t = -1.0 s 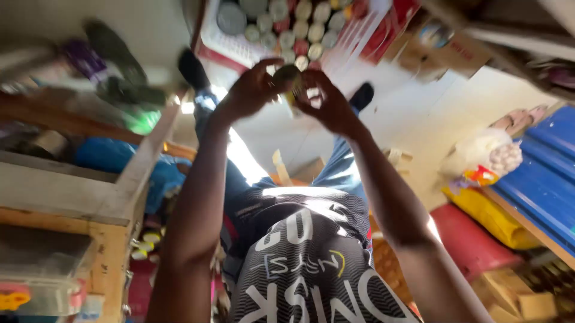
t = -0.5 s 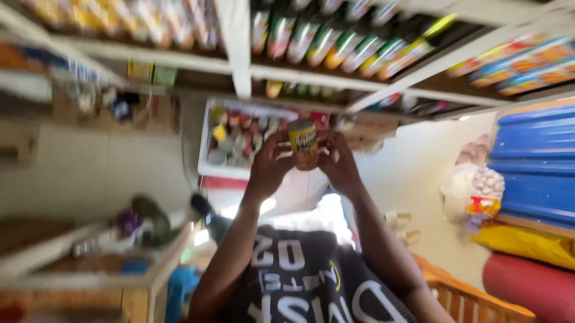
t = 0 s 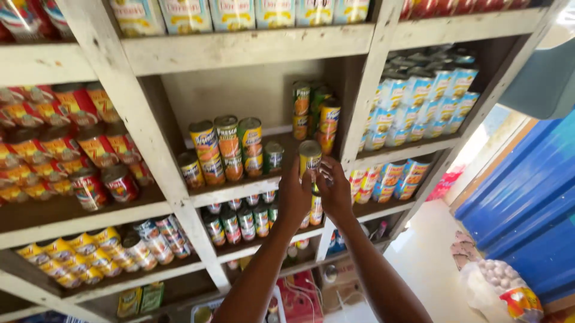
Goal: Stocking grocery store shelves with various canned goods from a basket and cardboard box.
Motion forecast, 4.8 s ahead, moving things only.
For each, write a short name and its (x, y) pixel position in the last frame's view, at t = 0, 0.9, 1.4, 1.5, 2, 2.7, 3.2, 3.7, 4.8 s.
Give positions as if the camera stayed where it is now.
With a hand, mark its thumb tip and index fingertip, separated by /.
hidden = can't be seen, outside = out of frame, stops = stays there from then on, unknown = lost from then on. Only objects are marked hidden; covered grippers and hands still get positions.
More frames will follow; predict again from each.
small yellow Argentina can: (310, 159) (304, 128) (304, 125) (304, 125) (304, 126) hidden hidden hidden (297, 121)
left hand: (308, 174)/(298, 157) (307, 136)/(297, 125) (306, 134)/(295, 122) (307, 134)/(296, 121) (308, 139)/(299, 125) outside unknown
right hand: (317, 174)/(320, 161) (311, 154)/(309, 137) (310, 151)/(307, 135) (310, 151)/(307, 135) (310, 150)/(308, 137) outside outside outside (297, 231)/(294, 218)

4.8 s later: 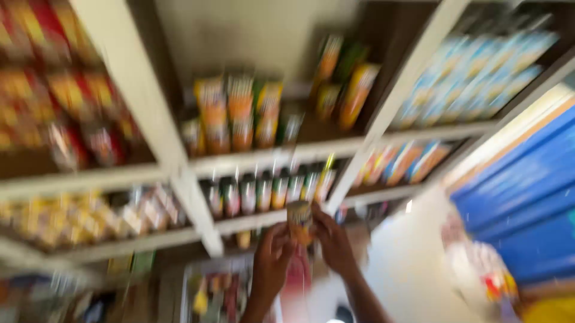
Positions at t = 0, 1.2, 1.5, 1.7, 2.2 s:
small yellow Argentina can: (301, 223) (342, 65) stops
left hand: (296, 240)/(287, 220) (341, 81)/(334, 66) (337, 81)/(330, 65) (343, 86)/(331, 65) (343, 86)/(332, 64)
right hand: (315, 223)/(312, 208) (345, 99)/(352, 80) (343, 112)/(349, 89) (342, 116)/(345, 103) (338, 114)/(341, 108)

